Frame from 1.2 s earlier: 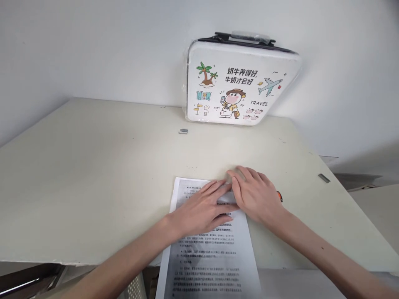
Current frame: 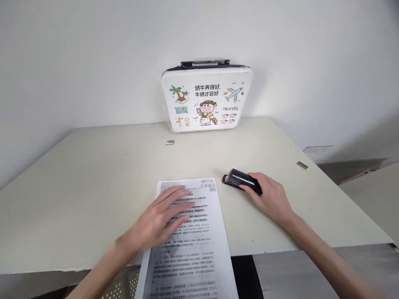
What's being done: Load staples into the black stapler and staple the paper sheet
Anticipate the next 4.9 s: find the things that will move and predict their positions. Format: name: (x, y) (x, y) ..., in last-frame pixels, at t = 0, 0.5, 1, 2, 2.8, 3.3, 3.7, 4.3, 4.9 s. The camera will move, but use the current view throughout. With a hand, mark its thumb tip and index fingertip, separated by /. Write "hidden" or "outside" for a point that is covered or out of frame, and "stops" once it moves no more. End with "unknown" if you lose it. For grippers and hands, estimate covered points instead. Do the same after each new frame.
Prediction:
black stapler: (242, 181) (244, 181) (251, 170) (200, 167) (199, 167) (199, 168) (199, 169) (198, 169) (192, 165)
printed paper sheet: (186, 236) (202, 216) (264, 174) (260, 173) stops
left hand: (185, 218)/(196, 206) (180, 224)/(187, 196) (242, 177)/(244, 162) (166, 157)/(169, 160) (166, 158)/(169, 161) (161, 155)/(166, 158) (154, 153)/(159, 156) (150, 152)/(156, 154) (162, 154)/(177, 159)
right hand: (244, 185)/(247, 180) (247, 186)/(248, 181) (253, 175)/(253, 169) (207, 165)/(204, 160) (216, 155)/(211, 155) (215, 159)/(209, 160) (215, 162)/(209, 163) (214, 162)/(208, 163) (206, 174)/(194, 171)

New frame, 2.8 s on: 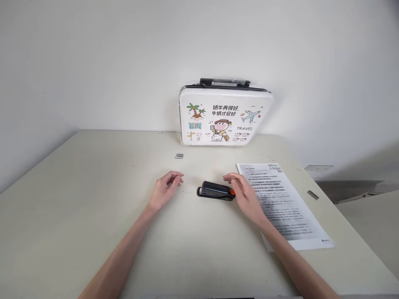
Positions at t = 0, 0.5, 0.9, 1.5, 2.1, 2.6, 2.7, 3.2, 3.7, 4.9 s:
black stapler: (216, 191) (215, 192) (215, 193) (214, 192) (213, 193) (215, 193) (219, 191) (220, 190) (196, 170) (175, 164)
left hand: (181, 177)/(183, 179) (177, 174)/(179, 176) (170, 171)/(173, 173) (165, 170)/(170, 171) (178, 174)/(192, 179) (183, 178)/(191, 179) (185, 181)/(190, 178) (194, 192)/(196, 178) (181, 186)/(184, 185) (168, 172)/(181, 172)
right hand: (235, 181)/(227, 178) (233, 185)/(225, 183) (232, 187)/(224, 185) (231, 187)/(223, 185) (225, 202)/(215, 200) (227, 202)/(216, 200) (230, 200)/(221, 196) (228, 198)/(220, 193) (194, 175)/(198, 169) (277, 190)/(276, 190)

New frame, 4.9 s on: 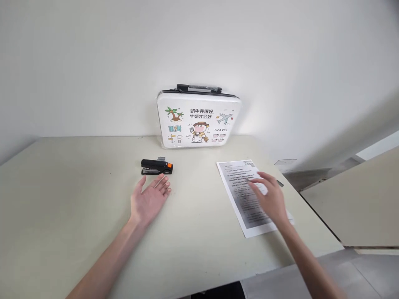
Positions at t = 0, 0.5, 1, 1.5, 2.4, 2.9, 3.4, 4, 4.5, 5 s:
printed paper sheet: (249, 193) (249, 193) (249, 193) (248, 198) (225, 210) (177, 238) (135, 234) stops
left hand: (148, 178)/(161, 176) (153, 187)/(160, 187) (143, 240)/(145, 239) (138, 247)/(142, 245) (136, 249)/(144, 246) (143, 246)/(147, 233) (113, 248)/(114, 222) (108, 236)/(104, 214) (95, 232)/(97, 217) (83, 230)/(90, 223)
right hand: (250, 184)/(250, 184) (283, 193)/(285, 190) (278, 215)/(279, 205) (268, 226)/(266, 211) (253, 239)/(249, 219) (206, 274)/(202, 247) (236, 245)/(228, 235) (234, 248)/(226, 239) stops

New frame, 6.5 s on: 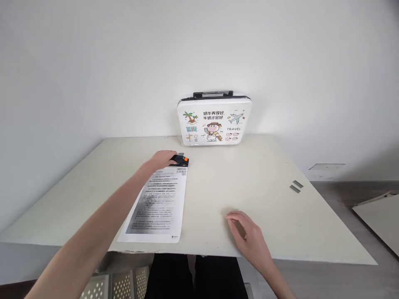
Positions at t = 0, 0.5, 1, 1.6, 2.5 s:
black stapler: (178, 160) (211, 192) (227, 211) (228, 213) (224, 212)
left hand: (176, 162)/(176, 160) (206, 193)/(206, 187) (225, 218)/(225, 208) (211, 213)/(209, 211) (181, 157)/(183, 153)
right hand: (231, 223)/(226, 221) (241, 214)/(237, 212) (247, 210)/(241, 206) (239, 212)/(237, 205) (229, 216)/(232, 205)

